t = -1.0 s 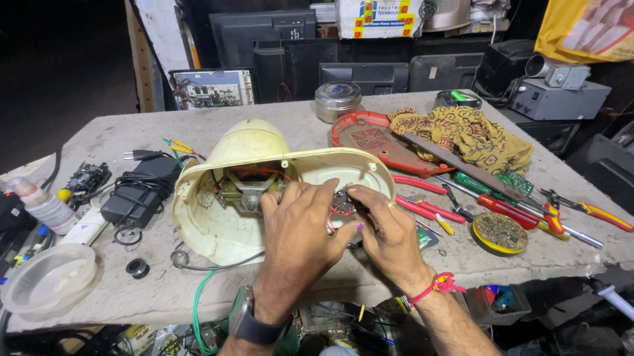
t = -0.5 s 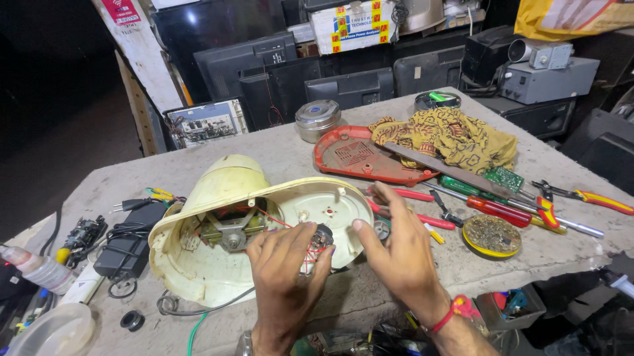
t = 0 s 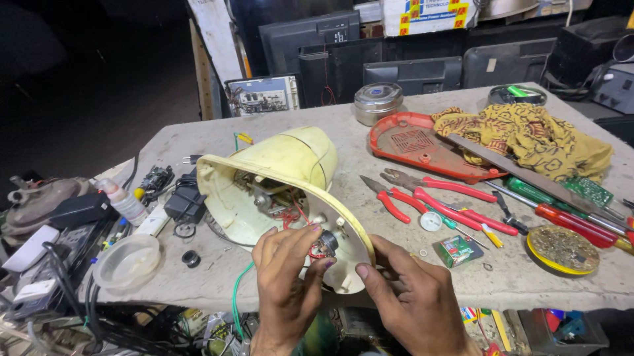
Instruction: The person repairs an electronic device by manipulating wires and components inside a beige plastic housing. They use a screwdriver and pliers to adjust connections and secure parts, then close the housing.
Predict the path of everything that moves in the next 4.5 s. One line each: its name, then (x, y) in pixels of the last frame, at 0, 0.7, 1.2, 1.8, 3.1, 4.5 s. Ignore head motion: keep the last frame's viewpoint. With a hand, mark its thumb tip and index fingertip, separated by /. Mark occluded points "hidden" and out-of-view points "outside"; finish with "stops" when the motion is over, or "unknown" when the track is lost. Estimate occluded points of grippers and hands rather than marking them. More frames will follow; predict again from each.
beige plastic appliance housing: (282, 193) (282, 199) (281, 198) (277, 195) (274, 194) (270, 190)
black rotary switch with red wires: (323, 244) (319, 245) (315, 245) (305, 245) hidden hidden
small metal nut: (423, 252) (423, 252) (423, 252) (423, 252) hidden (290, 263)
left hand: (329, 262)/(317, 229) (329, 260)/(308, 226) (325, 256)/(306, 232) (319, 259)/(296, 237) (292, 288)/(263, 260) (286, 286)/(268, 260)
right hand: (363, 270)/(369, 237) (356, 279)/(362, 241) (346, 285)/(354, 247) (337, 299)/(345, 254) (429, 263)/(417, 253) (290, 267)/(289, 254)

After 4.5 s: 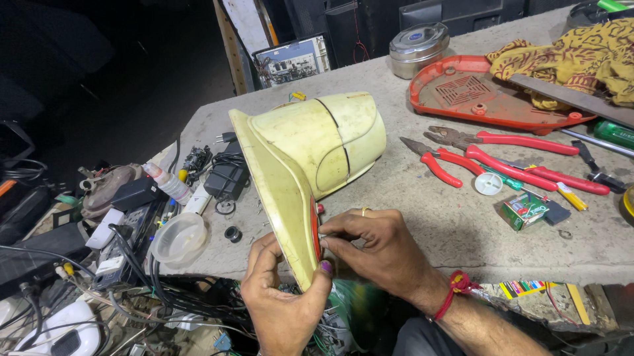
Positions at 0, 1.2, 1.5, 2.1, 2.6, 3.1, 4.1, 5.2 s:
beige plastic appliance housing: (302, 163) (299, 167) (300, 168) (299, 165) (298, 167) (292, 168) (287, 167) (278, 166)
red-handled combination pliers: (493, 148) (493, 148) (493, 148) (493, 148) (493, 148) (493, 148) (493, 148) (482, 115)
small metal nut: (325, 240) hidden hidden hidden hidden hidden (298, 235) hidden
left hand: (323, 263)/(302, 238) (318, 268)/(301, 235) (321, 268)/(301, 235) (320, 270)/(300, 237) (319, 268)/(296, 233) (317, 269)/(296, 233) (295, 262)/(274, 220) (286, 246)/(246, 221)
right hand: (325, 244)/(324, 230) (328, 246)/(324, 229) (322, 232)/(333, 241) (325, 237)/(328, 233) (316, 239)/(327, 238) (325, 242)/(329, 234) (390, 190)/(403, 178) (477, 123)/(517, 112)

